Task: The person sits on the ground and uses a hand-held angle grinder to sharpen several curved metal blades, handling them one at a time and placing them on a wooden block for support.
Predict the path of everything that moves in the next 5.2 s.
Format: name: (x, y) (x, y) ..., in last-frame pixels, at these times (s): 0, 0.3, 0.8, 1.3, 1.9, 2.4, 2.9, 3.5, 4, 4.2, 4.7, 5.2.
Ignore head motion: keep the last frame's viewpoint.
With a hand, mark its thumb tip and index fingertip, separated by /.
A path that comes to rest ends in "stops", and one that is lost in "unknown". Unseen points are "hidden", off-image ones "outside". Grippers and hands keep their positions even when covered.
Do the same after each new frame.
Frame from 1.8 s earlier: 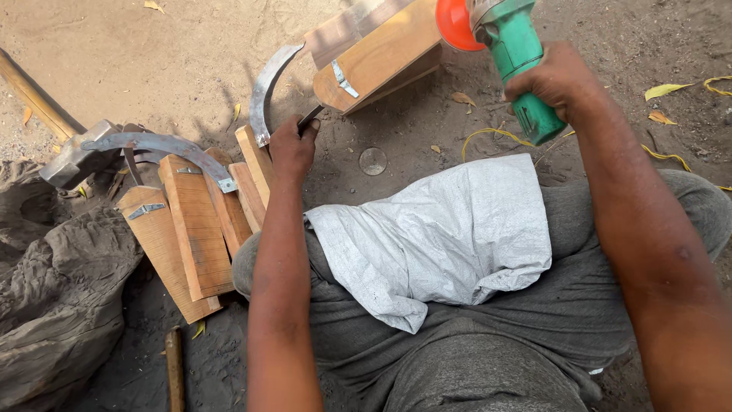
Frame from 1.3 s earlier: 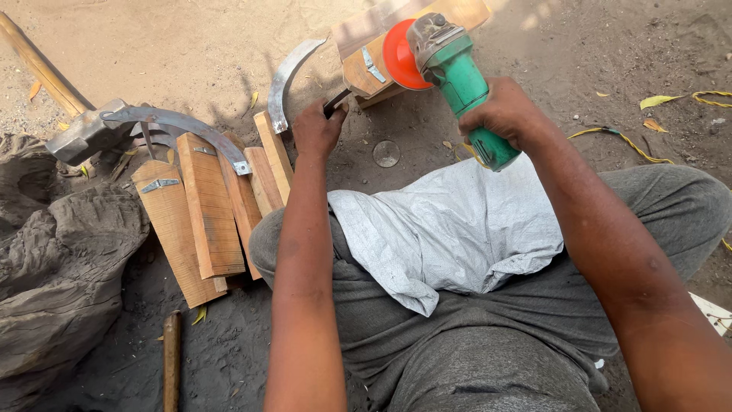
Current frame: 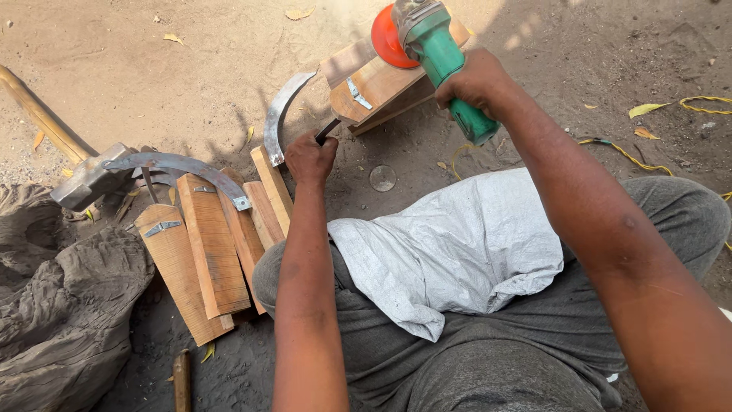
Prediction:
green angle grinder with orange disc: (439, 55) (479, 38) (444, 62) (482, 71) (429, 71) (470, 43) (521, 61) (523, 54) (431, 85) (476, 61) (514, 59) (473, 79)
curved blade on wooden base with metal bracket: (387, 76) (389, 71) (388, 77) (385, 73) (382, 81) (388, 74) (384, 69) (395, 68) (385, 75) (386, 77) (387, 73) (367, 66)
left hand: (329, 140)/(327, 142) (328, 140)/(326, 142) (329, 139)/(327, 142) (325, 138)/(324, 141) (337, 130)/(327, 142) (340, 127)/(326, 140) (336, 126)/(321, 145) (346, 133)/(329, 147) (344, 134)/(326, 144) (344, 134)/(327, 145) (346, 131)/(326, 147) (337, 122)/(324, 124)
right hand: (442, 104)/(448, 91) (474, 78)/(482, 66) (450, 109)/(454, 92) (485, 121)/(492, 103) (441, 117)/(446, 104) (467, 85)/(477, 65) (521, 106)/(521, 93) (515, 99)/(521, 85) (450, 131)/(454, 108) (481, 109)/(489, 94) (507, 93)/(515, 73) (476, 122)/(477, 102)

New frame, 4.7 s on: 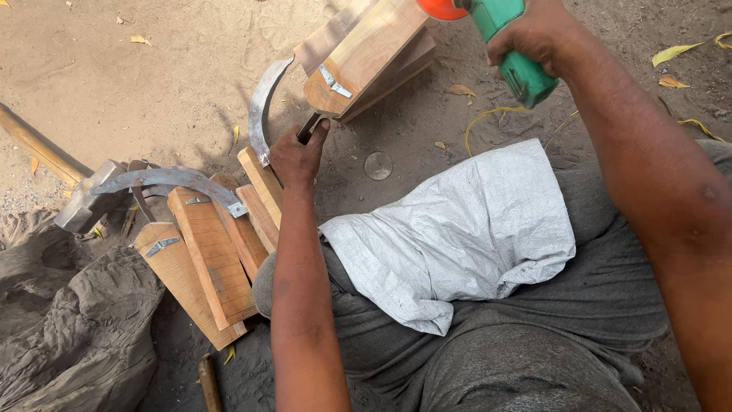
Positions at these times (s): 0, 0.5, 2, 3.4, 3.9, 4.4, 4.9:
green angle grinder with orange disc: (500, 21) (453, 53) (543, 13) outside (358, 77) outside (471, 42)
curved blade on wooden base with metal bracket: (364, 55) (342, 50) (345, 42) (350, 59) (356, 44) (356, 62) (356, 53)
left hand: (329, 123)/(311, 142) (319, 115)/(307, 118) (305, 117)/(295, 124) (302, 135)/(298, 140) (309, 138)/(304, 140) (309, 139)/(304, 142) (315, 132)/(304, 144)
right hand: (495, 61)/(503, 36) (460, 100)/(460, 77) (535, 44)/(537, 28) (450, 24)/(457, 6) (405, 113)/(399, 86) (449, 46)/(454, 28) (471, 92)/(475, 74)

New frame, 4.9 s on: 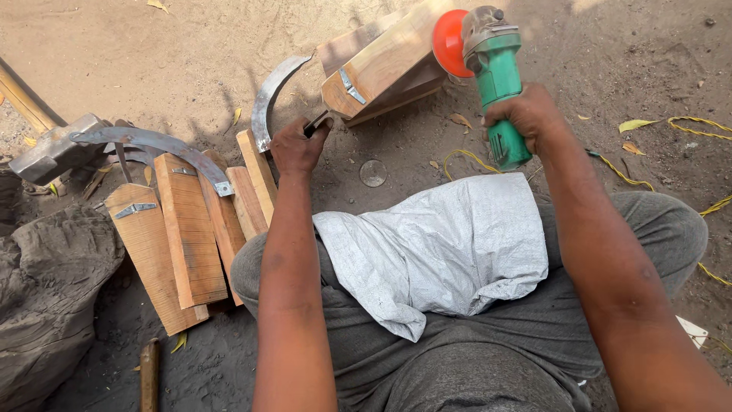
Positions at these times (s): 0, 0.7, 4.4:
green angle grinder with orange disc: (495, 74) (436, 89) (503, 110)
curved blade on wooden base with metal bracket: (387, 59) (386, 81) outside
left hand: (330, 124)/(315, 133) (324, 131)/(320, 129) (180, 345)/(142, 354)
right hand: (487, 118)/(491, 104) (442, 136)/(445, 114) (503, 90)/(495, 90)

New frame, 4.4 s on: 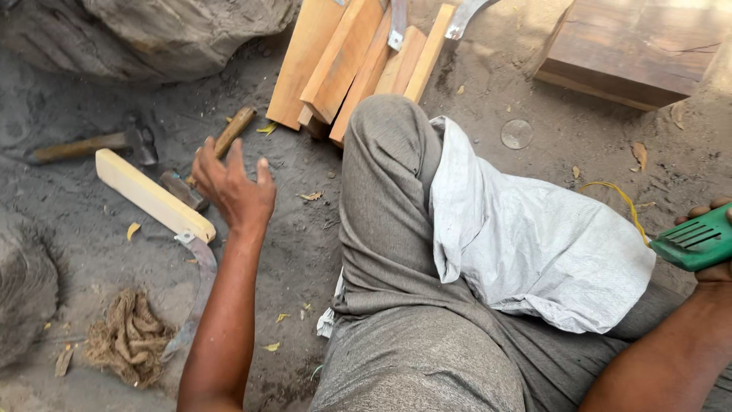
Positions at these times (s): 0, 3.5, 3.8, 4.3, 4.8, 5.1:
green angle grinder with orange disc: (703, 238) outside outside outside outside outside
curved blade on tapered wooden base: (302, 59) outside (728, 65) outside (730, 76) outside
left hand: (261, 166)/(235, 146) outside (673, 27)/(638, 52) outside/(547, 25) (595, 9)/(568, 40) (594, 15)/(576, 43)
right hand: (729, 219)/(718, 212) (727, 210)/outside outside outside outside (696, 150)/(719, 146)

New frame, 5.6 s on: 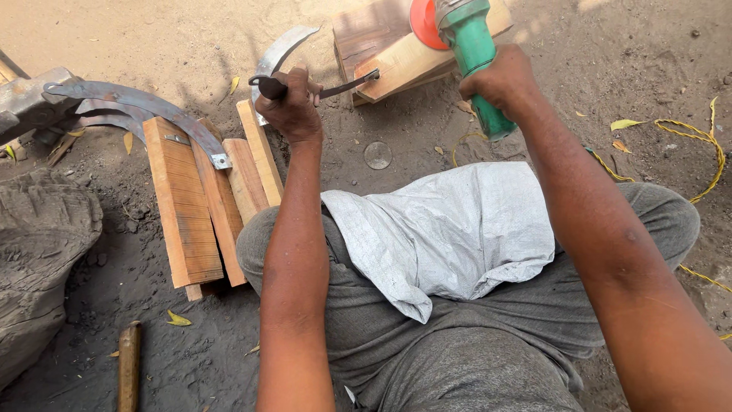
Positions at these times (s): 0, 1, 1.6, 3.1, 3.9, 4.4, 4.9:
green angle grinder with orange disc: (472, 48) (521, 30) (405, 65) (440, 74) (536, 94) (453, 79) (502, 75)
curved blade on tapered wooden base: (421, 55) (434, 51) (436, 50) (423, 69) (433, 61) (412, 72) (423, 64)
left hand: (299, 68)/(306, 88) (299, 70)/(303, 92) (301, 69)/(309, 94) (306, 82)/(309, 103) (305, 81)/(304, 105) stops
right hand: (464, 94)/(479, 80) (505, 71)/(520, 57) (415, 114)/(425, 98) (448, 121)/(460, 102) (514, 76)/(529, 70) (455, 125)/(473, 104) (490, 107)/(514, 82)

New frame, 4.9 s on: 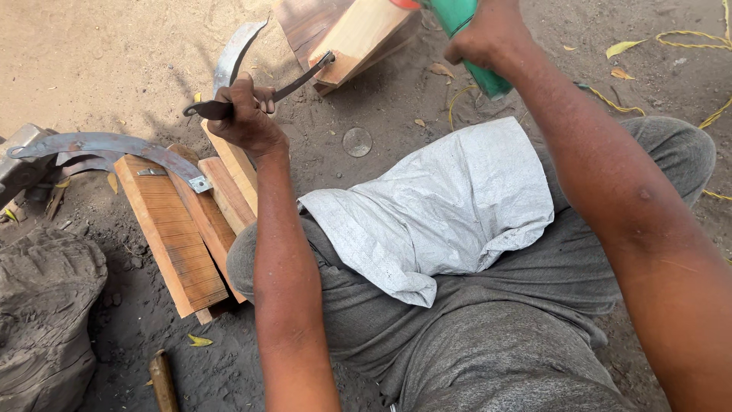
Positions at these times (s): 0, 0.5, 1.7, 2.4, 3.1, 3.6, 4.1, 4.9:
green angle grinder with orange disc: (460, 21) (515, 25) (439, 45) (523, 21) (420, 85) (443, 37) (459, 24) (449, 39)
curved blade on tapered wooden base: (364, 32) (383, 23) (379, 17) (388, 20) (361, 5) (353, 15) (357, 23) (343, 33)
left hand: (243, 80)/(251, 101) (241, 83)/(251, 108) (239, 77)/(264, 105) (253, 85)/(262, 106) (280, 51)/(300, 72) (277, 55)/(297, 76) (251, 77)/(261, 100) (248, 75)/(259, 100)
right hand: (454, 58)/(476, 25) (483, 18)/(490, 9) (456, 99)/(468, 76) (504, 41)/(519, 25) (445, 132)/(450, 107) (458, 93)/(469, 73) (466, 78)/(481, 54) (464, 89)/(477, 68)

